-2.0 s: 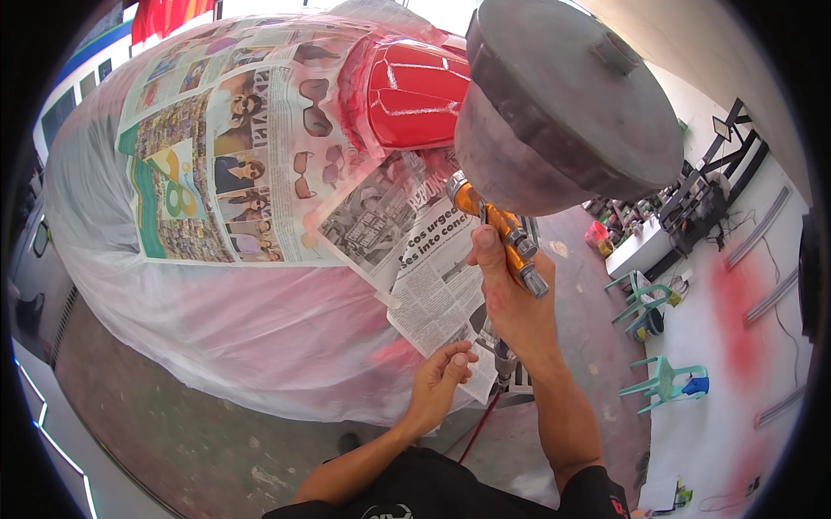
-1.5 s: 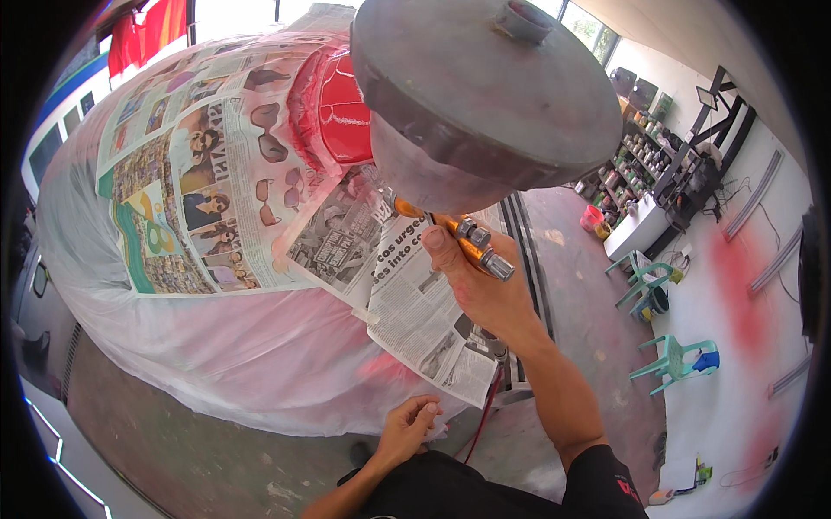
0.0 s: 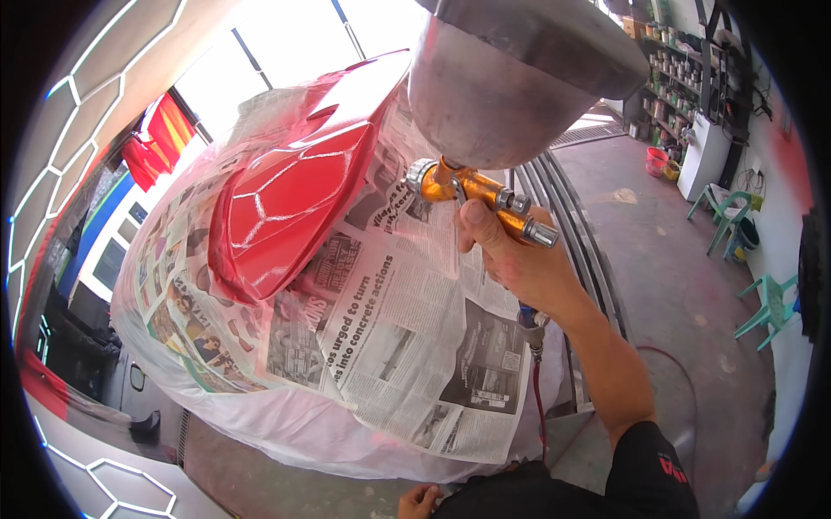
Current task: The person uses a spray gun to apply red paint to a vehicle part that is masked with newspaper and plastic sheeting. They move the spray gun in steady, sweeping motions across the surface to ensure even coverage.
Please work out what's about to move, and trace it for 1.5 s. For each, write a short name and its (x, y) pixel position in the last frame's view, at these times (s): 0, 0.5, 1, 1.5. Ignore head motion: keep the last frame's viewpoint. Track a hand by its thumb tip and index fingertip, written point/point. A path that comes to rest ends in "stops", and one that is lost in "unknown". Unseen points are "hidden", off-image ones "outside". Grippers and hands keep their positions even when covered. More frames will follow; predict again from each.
orange spray gun with grey paint cup: (457, 178) (440, 160) (426, 182) (424, 229)
red air hose: (540, 409) (572, 374) (547, 371) (497, 432)
left hand: (436, 487)/(442, 491) (431, 506)/(427, 499) (430, 515)/(426, 508) (425, 511)/(425, 514)
right hand: (460, 206)/(454, 238) (454, 174)/(448, 215) (431, 205)/(420, 218) (425, 265)/(432, 281)

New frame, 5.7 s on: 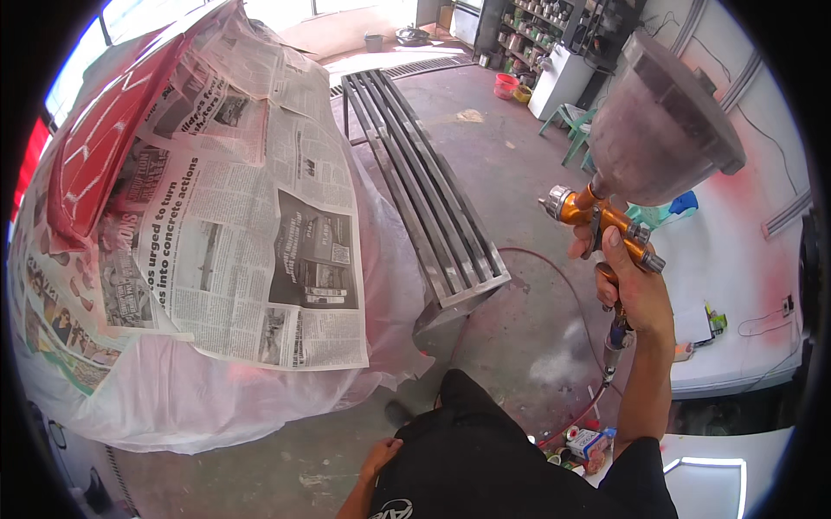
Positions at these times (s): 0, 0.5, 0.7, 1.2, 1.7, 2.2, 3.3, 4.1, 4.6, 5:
orange spray gun with grey paint cup: (591, 205) (592, 181) (581, 167) (548, 124) (518, 89) outside hidden (136, 4) (125, 24) hidden
red air hose: (571, 423) (604, 281) (606, 231) (607, 189) (569, 174) hidden outside outside outside outside
left hand: (402, 440)/(400, 443) (467, 405)/(463, 417) (524, 374)/(521, 386) (493, 258)/(466, 281) (547, 178)/(501, 188) (507, 131)/(480, 143) outside outside outside outside
right hand: (612, 219)/(587, 218) (603, 187)/(590, 192) (589, 170)/(580, 178) (559, 126)/(553, 137) (534, 89)/(525, 105) (470, 1)/(466, 25) unknown

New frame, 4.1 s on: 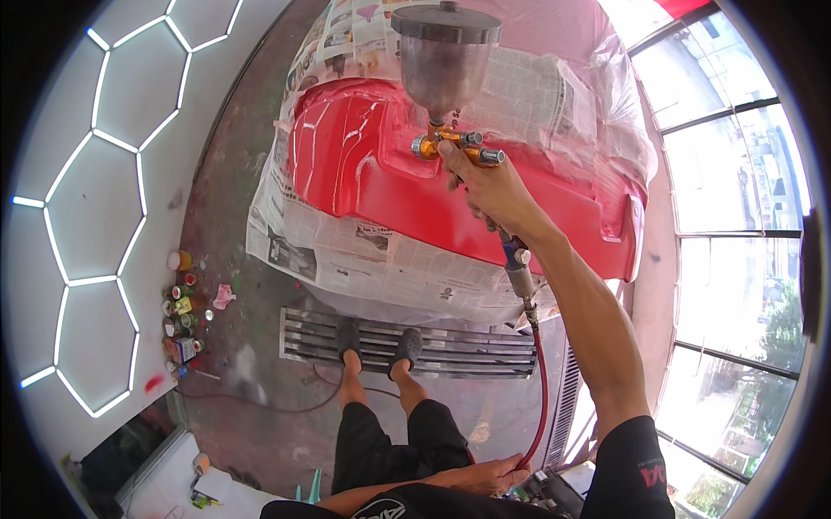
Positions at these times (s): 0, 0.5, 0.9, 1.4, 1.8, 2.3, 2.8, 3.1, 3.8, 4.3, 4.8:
orange spray gun with grey paint cup: (441, 136) (433, 127) (438, 94) (431, 157) (436, 103) (428, 126) (429, 121) (396, 148) (395, 137) (388, 155) (380, 230)
red air hose: (543, 409) (536, 401) (520, 392) (557, 402) (534, 390) (547, 387) (550, 396) (556, 396) (560, 384) (563, 386) (561, 402)
left hand: (526, 475)/(526, 481) (522, 466)/(523, 471) (515, 459)/(516, 464) (525, 465)/(523, 469) (523, 457)/(524, 461) (527, 459)/(527, 466) (527, 470)/(526, 474) (529, 465)/(527, 469) (530, 458)/(528, 462) (529, 460)/(528, 463) (522, 452)/(524, 432)
right hand: (445, 146)/(441, 163) (436, 126)/(434, 155) (439, 95)/(434, 125) (439, 156)/(436, 187) (438, 100)/(432, 129) (431, 128)/(429, 152) (428, 125)/(426, 146) (395, 159)/(403, 177) (398, 141)/(405, 159) (387, 166)/(396, 172) (389, 250)/(405, 265)

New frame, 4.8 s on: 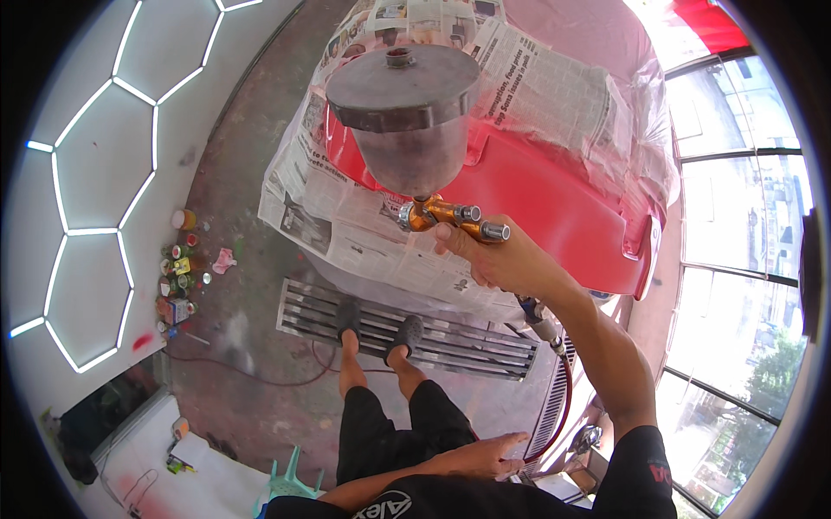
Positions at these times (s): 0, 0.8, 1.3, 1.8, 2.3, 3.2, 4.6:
orange spray gun with grey paint cup: (428, 208) (339, 114) (440, 124) (451, 97) (459, 124) (474, 100) (500, 118)
red air hose: (566, 409) (382, 391) (278, 379) (270, 349) (242, 337) (210, 340) (225, 376)
left hand: (522, 454)/(525, 435) (359, 178)/(361, 156) (437, 136)/(426, 155) (450, 108)/(435, 130) (451, 129)/(431, 148) (479, 110)/(451, 124) (503, 123)/(484, 136)
right hand: (439, 229)/(446, 248) (359, 414)/(378, 378) (306, 412)/(324, 420) (273, 387)/(296, 408) (248, 375)/(274, 394) (250, 386)/(272, 396) (280, 405)/(306, 428)

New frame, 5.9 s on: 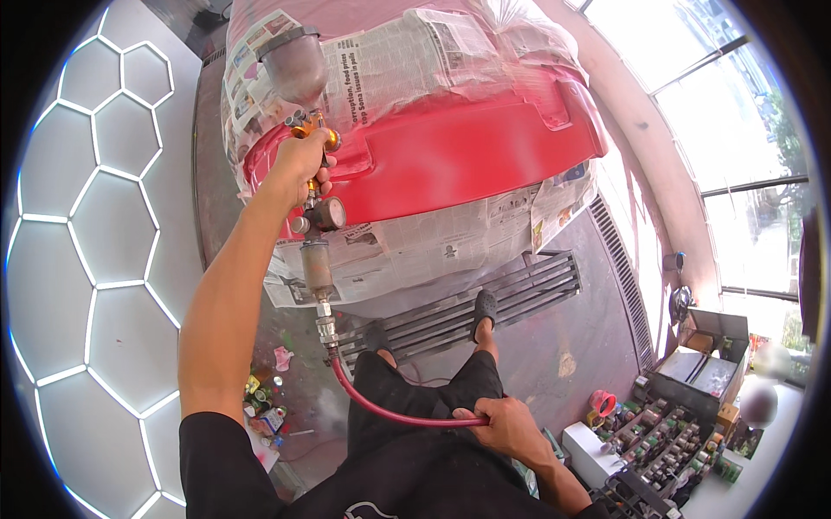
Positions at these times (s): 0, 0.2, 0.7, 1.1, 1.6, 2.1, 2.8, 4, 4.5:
orange spray gun with grey paint cup: (313, 128) (331, 113) (343, 105) (400, 92) (500, 79) (546, 79) (443, 95) (450, 108) (539, 98)
red air hose: (392, 416) (429, 399) (498, 378) (525, 369) (554, 349) (568, 341) (545, 368) (534, 373) (553, 360)
left hand: (325, 129)/(328, 149) (342, 113)/(344, 127) (360, 108)/(359, 124) (411, 94)/(411, 108) (507, 83)/(504, 92) (551, 84)/(548, 92) (450, 96)/(449, 113) (460, 112)/(456, 132) (546, 104)/(539, 119)
right hand: (457, 415)/(489, 423) (495, 392)/(526, 393) (553, 368)/(575, 362) (576, 354)/(595, 352) (599, 342)/(615, 348) (608, 337)/(621, 347) (592, 344)/(607, 348) (576, 352)/(592, 353) (591, 349)/(601, 358)

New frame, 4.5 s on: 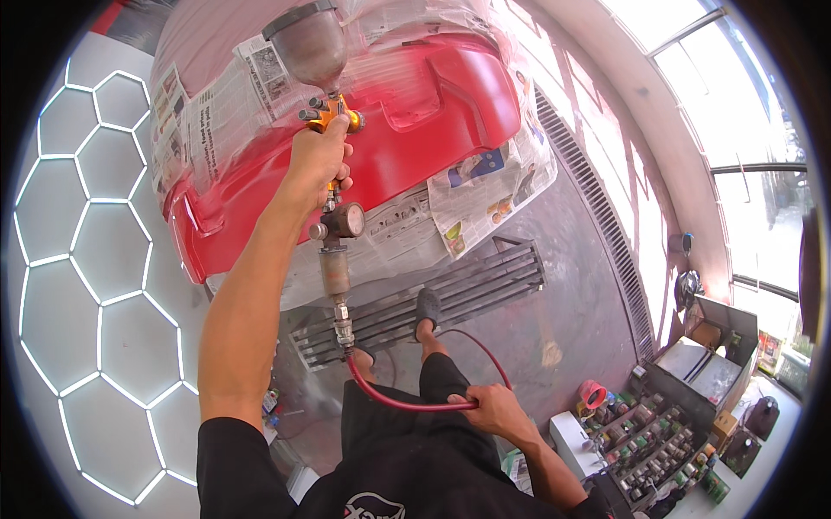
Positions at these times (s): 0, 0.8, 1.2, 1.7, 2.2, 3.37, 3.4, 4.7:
orange spray gun with grey paint cup: (335, 113) (229, 186) (192, 219) (194, 228) (271, 171) (227, 216) (221, 221) (171, 274)
red air hose: (400, 405) (367, 425) (348, 428) (356, 426) (386, 425) (364, 447) (363, 448) (327, 443)
left hand: (344, 117)/(345, 137) (236, 189)/(243, 207) (198, 220)/(207, 235) (201, 229)/(211, 243) (279, 175)/(283, 194) (235, 221)/(241, 239) (230, 226)/(236, 243) (176, 275)/(188, 289)
right hand: (451, 400)/(476, 407) (416, 405)/(447, 406) (393, 412)/(424, 411) (401, 409)/(431, 407) (434, 407)/(460, 409) (406, 424)/(434, 424) (403, 425)/(432, 424) (364, 432)/(386, 425)

